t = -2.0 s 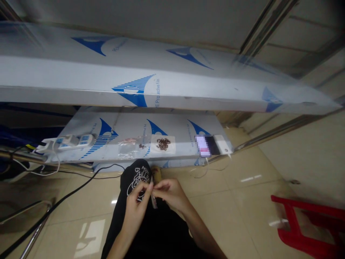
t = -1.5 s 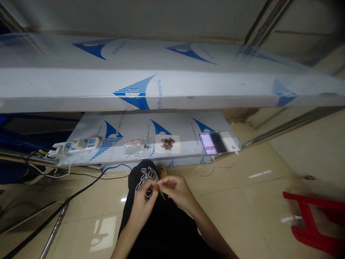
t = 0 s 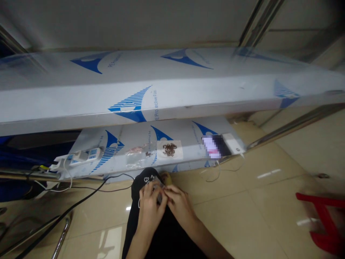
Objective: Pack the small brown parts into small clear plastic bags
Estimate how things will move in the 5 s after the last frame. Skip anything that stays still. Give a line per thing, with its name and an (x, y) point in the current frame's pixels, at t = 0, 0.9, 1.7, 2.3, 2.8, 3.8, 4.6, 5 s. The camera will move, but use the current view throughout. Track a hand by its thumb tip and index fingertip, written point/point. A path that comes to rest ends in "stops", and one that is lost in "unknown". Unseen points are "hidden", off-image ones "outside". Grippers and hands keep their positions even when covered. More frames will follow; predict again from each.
small clear plastic bag: (160, 192) (167, 195) (166, 191) (152, 197) (152, 191) (152, 200) (153, 197) (159, 198)
left hand: (163, 193)/(164, 193) (168, 196)/(173, 185) (163, 187)/(168, 183) (156, 192)/(154, 186) (154, 191)/(154, 186) (159, 195)/(157, 192) (156, 194)/(157, 187) (160, 195)/(163, 188)
right hand: (168, 195)/(160, 194) (167, 193)/(165, 198) (167, 185)/(166, 187) (174, 152)/(174, 152) (158, 190)/(157, 187) (172, 153)/(172, 152) (155, 195)/(155, 193) (159, 194)/(158, 196)

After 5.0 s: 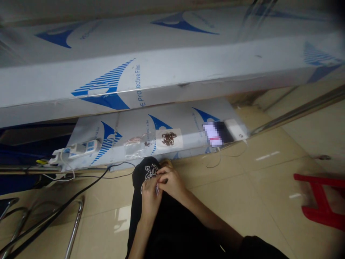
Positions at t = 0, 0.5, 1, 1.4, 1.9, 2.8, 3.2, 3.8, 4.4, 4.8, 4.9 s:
small clear plastic bag: (158, 187) (149, 189) (149, 187) (149, 181) (148, 179) (153, 182) (154, 184) (158, 179) (162, 181) stops
left hand: (159, 185)/(162, 178) (157, 183)/(155, 182) (138, 177)/(136, 168) (144, 174)/(139, 172) (153, 174)/(148, 172) (157, 177)/(156, 172) (160, 180)/(158, 175) (162, 178)/(161, 173) (164, 179)/(166, 172) (165, 177)/(164, 175) (164, 177)/(163, 175)
right hand: (159, 184)/(157, 186) (176, 162)/(175, 164) (177, 153)/(174, 151) (176, 147)/(173, 145) (172, 142)/(172, 142) (168, 157)/(167, 157) (171, 145)/(171, 144) (164, 175)/(164, 172) (163, 179)/(162, 177) (171, 150)/(168, 147) (171, 147)/(168, 145)

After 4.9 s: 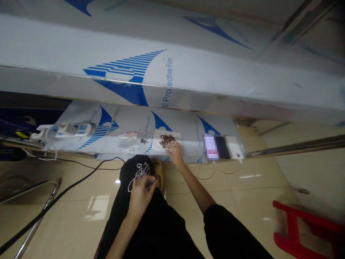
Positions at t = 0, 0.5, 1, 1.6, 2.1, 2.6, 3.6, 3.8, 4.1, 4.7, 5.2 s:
small clear plastic bag: (150, 185) (145, 183) (148, 184) (148, 183) (146, 174) (154, 181) (167, 181) (169, 183) (173, 188) (173, 196) (150, 214)
left hand: (156, 182)/(154, 179) (151, 181)/(148, 173) (154, 181)/(153, 175) (147, 180)/(152, 174) (147, 170)/(152, 163) (149, 176)/(148, 171) (155, 180)/(156, 178) (159, 183)/(157, 179) (165, 187)/(162, 181) (170, 193)/(168, 187) (145, 205)/(146, 199)
right hand: (167, 150)/(165, 147) (165, 148)/(164, 147) (156, 165)/(156, 163) (147, 180)/(144, 183) (150, 174)/(151, 164) (163, 175)/(163, 171) (178, 177)/(175, 176) (180, 182)/(177, 180) (184, 186)/(181, 185) (179, 194)/(176, 190) (153, 208)/(151, 202)

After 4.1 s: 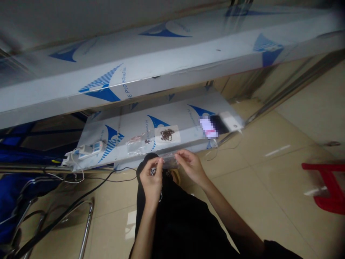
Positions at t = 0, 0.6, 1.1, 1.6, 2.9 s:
small clear plastic bag: (169, 160) (170, 166) (155, 182) (144, 193) (170, 204)
left hand: (162, 161)/(161, 159) (167, 164)/(166, 162) (149, 176)/(150, 174) (137, 188)/(142, 184) (164, 196)/(168, 192)
right hand: (176, 156)/(175, 157) (173, 162)/(172, 161) (155, 176)/(154, 174) (151, 187)/(150, 186) (171, 197)/(168, 196)

